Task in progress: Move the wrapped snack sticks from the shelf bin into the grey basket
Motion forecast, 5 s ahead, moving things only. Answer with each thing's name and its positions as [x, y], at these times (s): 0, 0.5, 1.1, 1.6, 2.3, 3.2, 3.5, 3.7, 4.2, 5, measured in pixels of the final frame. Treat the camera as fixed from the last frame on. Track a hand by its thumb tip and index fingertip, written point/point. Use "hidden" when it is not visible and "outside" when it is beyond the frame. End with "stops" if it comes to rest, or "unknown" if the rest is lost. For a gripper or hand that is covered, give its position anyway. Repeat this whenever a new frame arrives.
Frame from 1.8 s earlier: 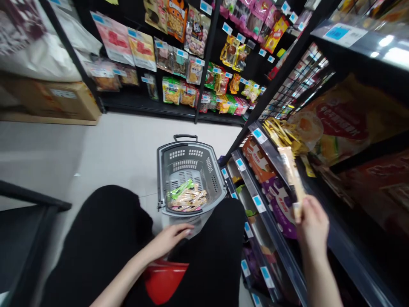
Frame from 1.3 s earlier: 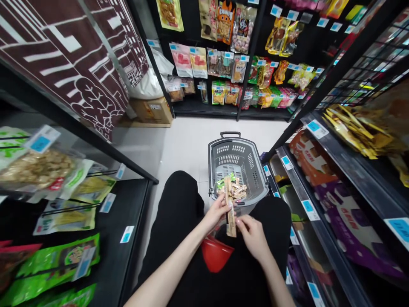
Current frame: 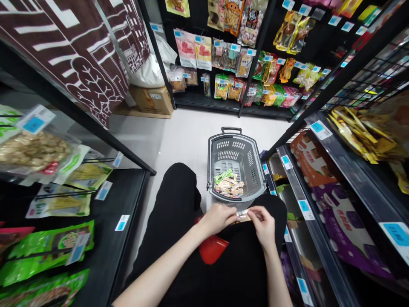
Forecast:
beige wrapped snack stick: [239, 217] [249, 222] [250, 207] [244, 202] [228, 204] [235, 183] hidden hidden hidden hidden
left hand: [239, 217]/[233, 219] [237, 226]/[242, 223] [230, 208]/[238, 204] [228, 194]/[227, 201] [219, 189]/[220, 192] [220, 222]/[219, 218] [218, 217]/[219, 213] [219, 214]/[220, 211] [218, 214]/[220, 211] [227, 201]/[227, 182]
right hand: [249, 211]/[250, 210] [272, 210]/[274, 207] [271, 213]/[272, 211] [266, 208]/[267, 215] [240, 220]/[242, 228] [258, 177]/[257, 180] [285, 174]/[282, 176] [386, 187]/[383, 187] outside [244, 220]/[243, 211]

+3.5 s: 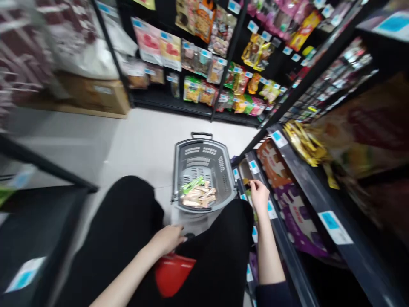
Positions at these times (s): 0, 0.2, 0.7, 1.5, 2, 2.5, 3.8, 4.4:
beige wrapped snack stick: hidden hidden hidden [202, 224] [213, 226] [215, 225] [206, 238] [208, 242]
left hand: [184, 237]/[185, 231] [185, 233]/[187, 228] [185, 233]/[187, 229] [191, 219]/[193, 196] [196, 231]/[198, 219] [193, 220]/[195, 217] [209, 234]/[204, 247] [198, 273]/[215, 241]
right hand: [253, 182]/[251, 183] [324, 188]/[323, 187] [365, 207]/[366, 206] [211, 237]/[211, 227] [237, 235]/[235, 221] [237, 225]/[235, 221] [219, 227]/[221, 216] [226, 208]/[225, 204]

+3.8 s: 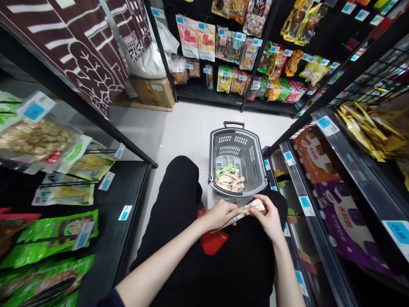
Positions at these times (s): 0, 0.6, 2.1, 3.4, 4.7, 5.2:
beige wrapped snack stick: [240, 214] [242, 217] [237, 193] [235, 181] hidden hidden
beige wrapped snack stick: hidden hidden hidden hidden [273, 191] [232, 190]
left hand: [243, 211]/[238, 221] [234, 239]/[248, 218] [230, 194]/[228, 193] [228, 195]/[228, 195] [234, 191]/[240, 194] [233, 200]/[234, 191]
right hand: [252, 206]/[254, 198] [259, 191]/[257, 187] [257, 190]/[260, 185] unknown

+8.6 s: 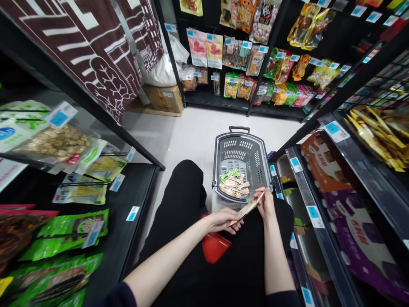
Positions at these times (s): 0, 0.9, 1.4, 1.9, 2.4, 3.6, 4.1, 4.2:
beige wrapped snack stick: [248, 208] [235, 189] [233, 183] [237, 186] hidden hidden hidden hidden
left hand: [244, 214]/[244, 225] [224, 188]/[226, 188] [214, 181]/[219, 178] [226, 204]/[226, 203] [219, 203]/[219, 199] [228, 193]/[233, 190] [233, 201]/[233, 201] [232, 199]/[233, 202]
right hand: [268, 186]/[258, 193] [250, 192]/[251, 191] [249, 189]/[249, 191] [254, 187]/[253, 188] outside [232, 192]/[234, 194] [245, 192]/[244, 187] [243, 192]/[243, 189]

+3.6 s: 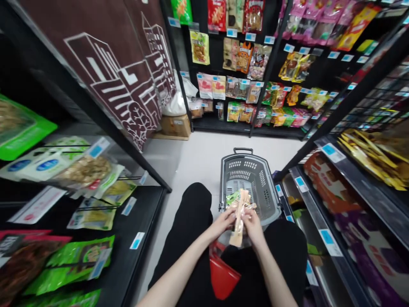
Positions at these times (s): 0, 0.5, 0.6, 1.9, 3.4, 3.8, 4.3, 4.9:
beige wrapped snack stick: [240, 218] [242, 218] [244, 218] [241, 220] [248, 233] [249, 235] [240, 240] [238, 229]
left hand: [239, 214]/[243, 211] [244, 222]/[244, 223] [243, 220]/[244, 224] [244, 220]/[241, 220] [246, 246]/[256, 225] [241, 254]/[256, 224] [252, 227]/[250, 226] [251, 226]/[247, 226]
right hand: [243, 213]/[244, 215] [255, 213]/[254, 208] [253, 213]/[253, 210] [250, 217]/[251, 218] [265, 209]/[263, 211] [264, 208]/[262, 211] [254, 210]/[254, 214] [257, 210]/[253, 206]

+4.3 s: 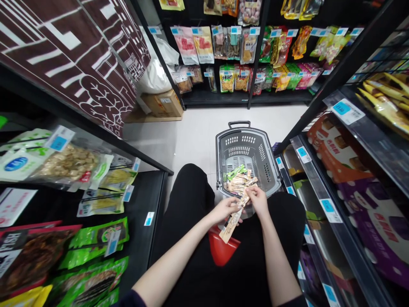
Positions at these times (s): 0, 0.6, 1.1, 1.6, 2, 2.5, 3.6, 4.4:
beige wrapped snack stick: [235, 217] [232, 208] [234, 205] [245, 194] [242, 187] [244, 186] [238, 167] hidden
left hand: [243, 207]/[242, 205] [242, 206]/[239, 206] [242, 205]/[237, 207] [239, 205]/[236, 208] [227, 186]/[227, 191] [225, 184]/[227, 189] [229, 206]/[231, 202] [229, 196]/[241, 196]
right hand: [246, 189]/[247, 193] [249, 189]/[245, 185] [247, 189]/[246, 188] [261, 186]/[262, 184] [259, 188]/[260, 187] [263, 186]/[263, 186] outside [255, 192]/[255, 187]

